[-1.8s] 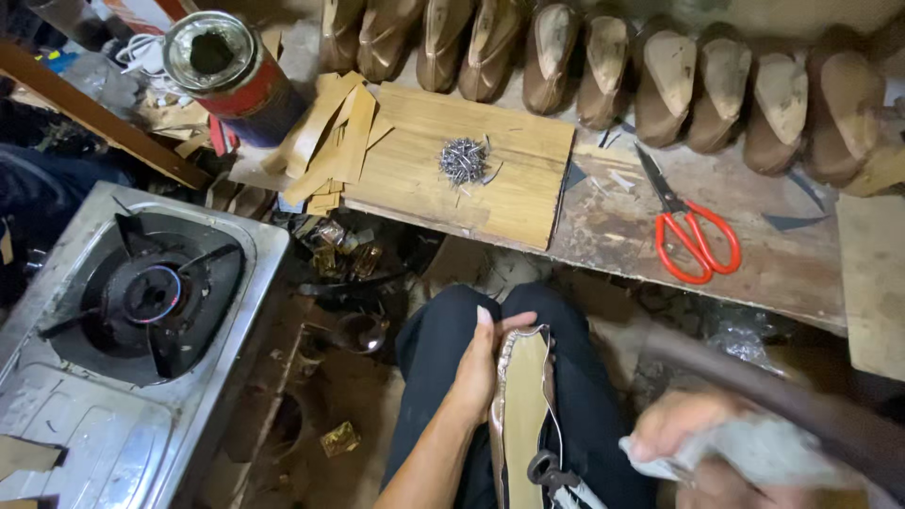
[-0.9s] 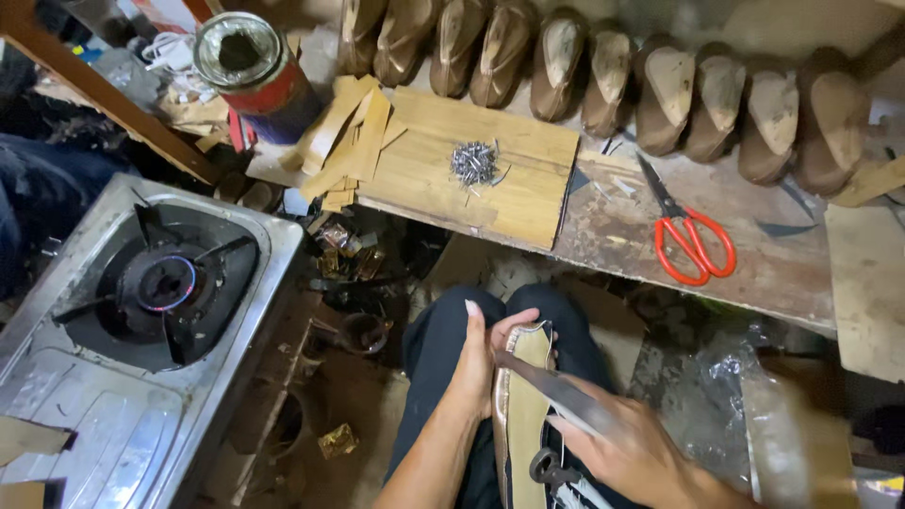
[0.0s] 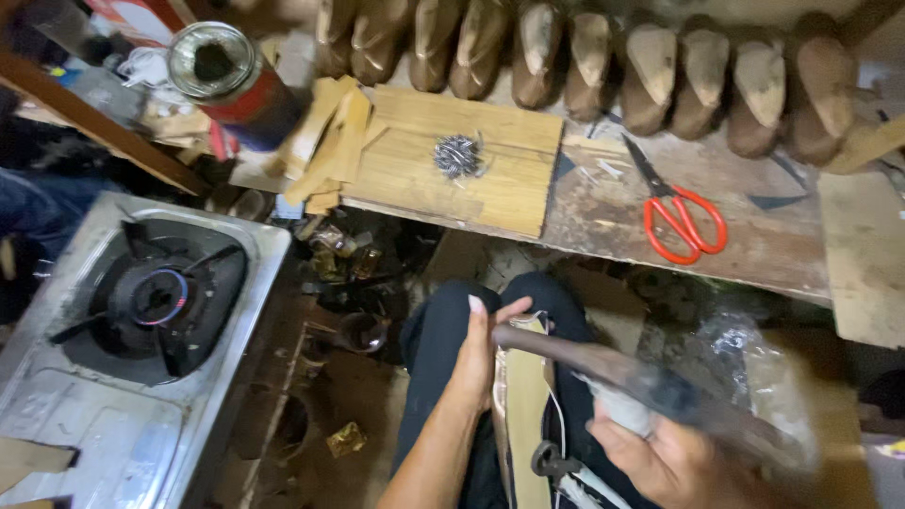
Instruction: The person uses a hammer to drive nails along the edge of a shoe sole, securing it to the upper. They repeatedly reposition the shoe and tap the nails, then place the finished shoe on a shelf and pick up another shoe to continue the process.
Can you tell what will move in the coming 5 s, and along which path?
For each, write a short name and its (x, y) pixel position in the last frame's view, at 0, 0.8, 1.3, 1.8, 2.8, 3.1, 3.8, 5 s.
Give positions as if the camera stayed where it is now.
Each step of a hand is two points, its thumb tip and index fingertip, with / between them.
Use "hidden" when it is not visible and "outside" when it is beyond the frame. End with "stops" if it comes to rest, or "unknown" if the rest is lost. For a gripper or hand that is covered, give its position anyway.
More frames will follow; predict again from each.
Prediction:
hammer with white wrapped handle: (632, 402) (744, 332) (703, 232) (766, 259) stops
brown shoe on a last with tan insole: (526, 403) (528, 402) (523, 410) (539, 429) (619, 496) outside (617, 471) outside
lasting pincers with white wrapped handles: (568, 478) (568, 478) (568, 478) (568, 478) outside outside (642, 437) (632, 482)
left hand: (471, 303)/(529, 303) (483, 305)/(535, 312) (484, 313)/(531, 310) (549, 363)/(538, 350) outside/(621, 441) outside/(629, 465) (641, 487)/(608, 413) outside/(613, 468)
right hand: (594, 416)/(595, 399) (671, 379)/(662, 327) (690, 264)/(713, 227) (591, 482)/(586, 455) outside outside (688, 502)/(681, 446) outside

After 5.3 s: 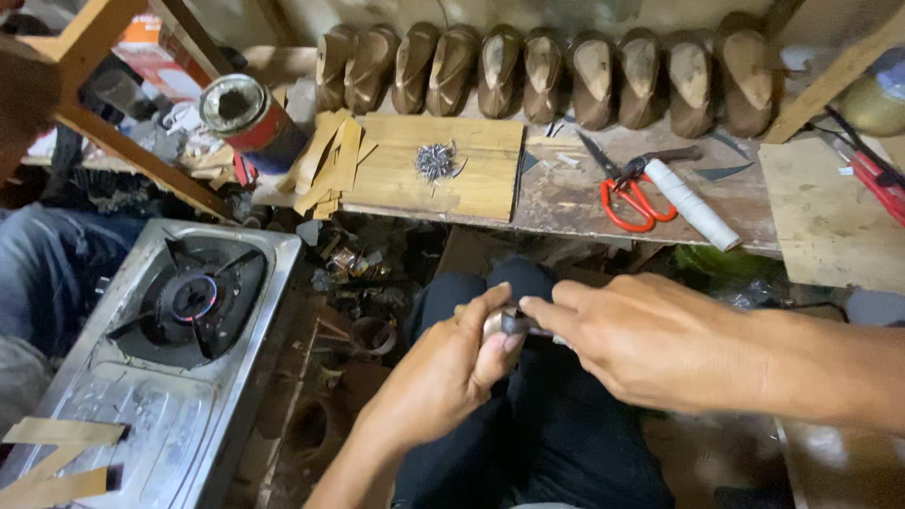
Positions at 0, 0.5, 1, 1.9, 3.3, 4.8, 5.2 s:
brown shoe on a last with tan insole: (495, 328) (482, 321) (497, 337) (489, 350) (498, 350) (505, 359) (494, 360)
lasting pincers with white wrapped handles: (537, 327) (513, 327) (550, 349) (517, 357) (516, 360) (533, 442) (521, 452)
left hand: (508, 338)/(503, 288) (470, 300)/(485, 280) (505, 352)/(499, 301) (483, 325)/(493, 299) (478, 341)/(484, 312) (496, 416)/(498, 372) (486, 429)/(488, 389)
right hand: (586, 355)/(534, 310) (521, 346)/(509, 299) (571, 378)/(541, 349) (527, 380)/(517, 327) (535, 383)/(516, 326) (543, 468)/(529, 401) (531, 478)/(518, 422)

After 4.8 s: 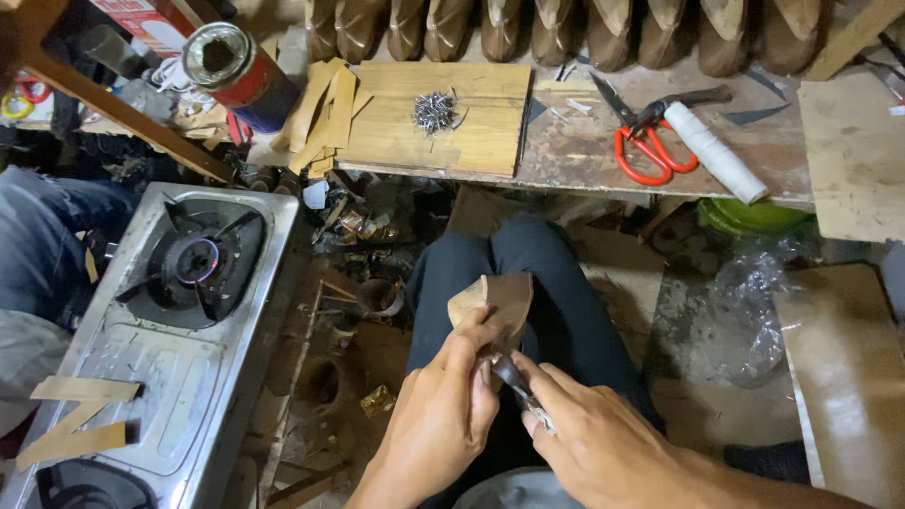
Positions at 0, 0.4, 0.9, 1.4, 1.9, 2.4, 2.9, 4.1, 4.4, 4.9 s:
hammer with white wrapped handle: (700, 139) (700, 139) (700, 139) (700, 139) (700, 139) (700, 139) (700, 139) (573, 301) (578, 283) (568, 264)
brown shoe on a last with tan insole: (495, 314) (486, 316) (483, 319) (481, 322) (481, 322) (467, 317) (430, 337) (498, 303) (499, 302) (495, 290)
lasting pincers with white wrapped handles: (529, 399) (514, 409) (523, 421) (511, 419) (526, 429) (516, 382) (516, 400) (523, 328) stops
left hand: (484, 372)/(487, 328) (475, 385)/(478, 345) (481, 399)/(484, 357) (476, 391)/(475, 357) (473, 401)/(477, 359) (437, 358)/(443, 328) (393, 325)/(412, 318) (514, 219)/(519, 222) (513, 217)/(518, 221) (484, 188)/(516, 212)
right hand: (538, 425)/(524, 358) (525, 434)/(512, 379) (521, 445)/(513, 393) (519, 439)/(511, 385) (526, 450)/(521, 452) (508, 411)/(507, 384) (523, 419)/(535, 399) (558, 310)/(564, 287) (565, 271)/(557, 253) (552, 267)/(563, 262)

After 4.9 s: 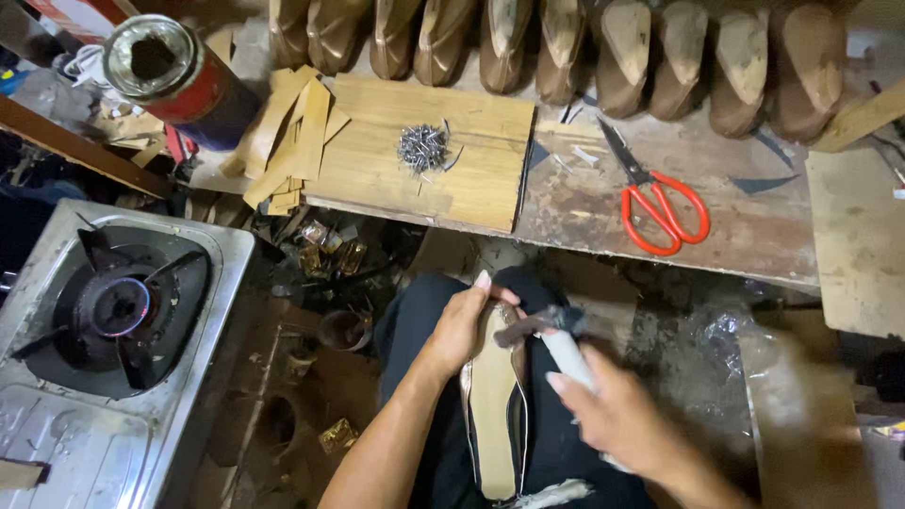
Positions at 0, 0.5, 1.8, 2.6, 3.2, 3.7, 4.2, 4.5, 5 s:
hammer with white wrapped handle: (567, 353) (637, 316) (648, 335) (553, 349) (676, 411) (567, 401) (704, 455) (633, 461) (627, 464)
brown shoe on a last with tan insole: (493, 400) (493, 391) (487, 386) (487, 397) (491, 404) (492, 403) (491, 465) (492, 501) (466, 490)
left hand: (485, 277)/(518, 303) (480, 272)/(514, 299) (467, 269)/(508, 272) (474, 278)/(504, 275) (479, 282)/(506, 280) (481, 281)/(512, 283) (453, 359)/(507, 383) (455, 406)/(509, 425) (412, 398)/(471, 412)
right hand: (562, 385)/(570, 369) (615, 361)/(608, 324) (585, 366)/(577, 341) (584, 378)/(586, 350) (623, 423)/(618, 380) (553, 426)/(564, 400) (660, 495)/(662, 436) outside/(639, 457) (604, 508)/(596, 440)

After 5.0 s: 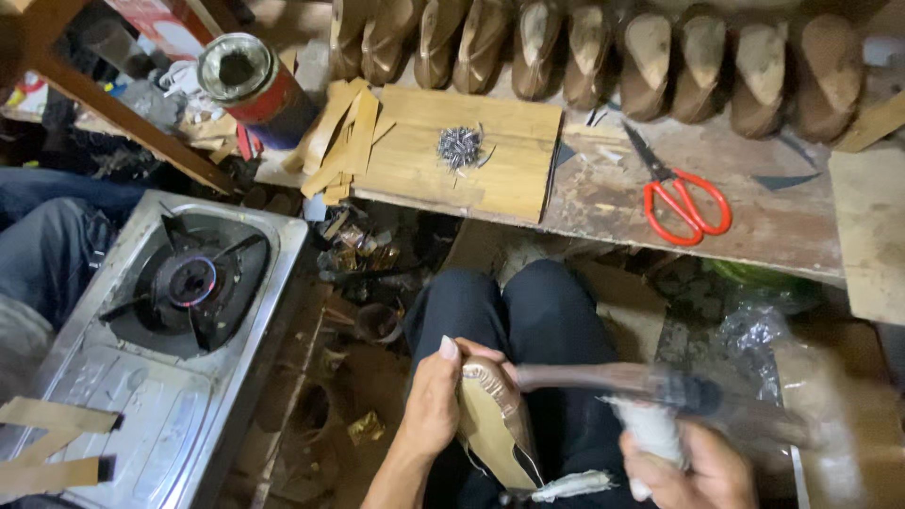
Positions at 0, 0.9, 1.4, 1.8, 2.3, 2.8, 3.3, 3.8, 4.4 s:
hammer with white wrapped handle: (648, 418) (621, 259) (605, 177) (616, 194) stops
brown shoe on a last with tan insole: (495, 424) (471, 400) (466, 400) (472, 396) (480, 399) (514, 400) (508, 393) (552, 443) (507, 441)
lasting pincers with white wrapped handles: (559, 488) (559, 488) (559, 488) (559, 488) (559, 488) (559, 488) (559, 488) (559, 488) (578, 491)
left hand: (449, 339)/(501, 360) (401, 319)/(449, 329) (399, 321)/(446, 328) (405, 319)/(451, 327) (418, 330)/(468, 338) (449, 311)/(507, 317) (436, 309)/(483, 285) (500, 345)/(533, 335) (505, 438)/(483, 334)
right hand: (624, 449)/(618, 393) (615, 296)/(632, 250) (601, 224)/(602, 192) (523, 355)/(523, 334) (534, 353)/(532, 334) (571, 430)/(548, 405) (590, 480)/(589, 446) (590, 501)/(596, 444) (551, 423)/(535, 410)

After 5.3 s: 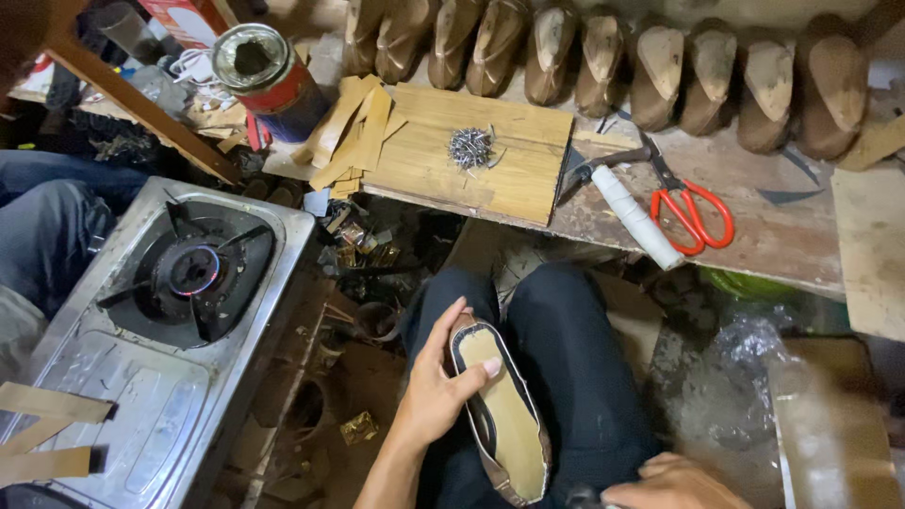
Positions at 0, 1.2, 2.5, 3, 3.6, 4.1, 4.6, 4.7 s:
brown shoe on a last with tan insole: (502, 410) (534, 426) (500, 420) (536, 438) (592, 453) (587, 450) (527, 430) (530, 428)
lasting pincers with white wrapped handles: (597, 499) (614, 406) (559, 274) (639, 412) (694, 500) (684, 467) (558, 387) (559, 385)
left hand: (491, 364)/(465, 301) (537, 380)/(517, 314) (496, 364)/(493, 334) (540, 410)/(528, 345) (604, 493)/(600, 401) (601, 483)/(591, 396) (537, 399)/(522, 325) (539, 392)/(525, 323)
right hand: (630, 506)/(605, 488) (606, 424)/(592, 397) (585, 294)/(550, 255) (646, 428)/(628, 383) outside (689, 495)/(685, 498) (552, 397)/(559, 371) (551, 392)/(554, 368)

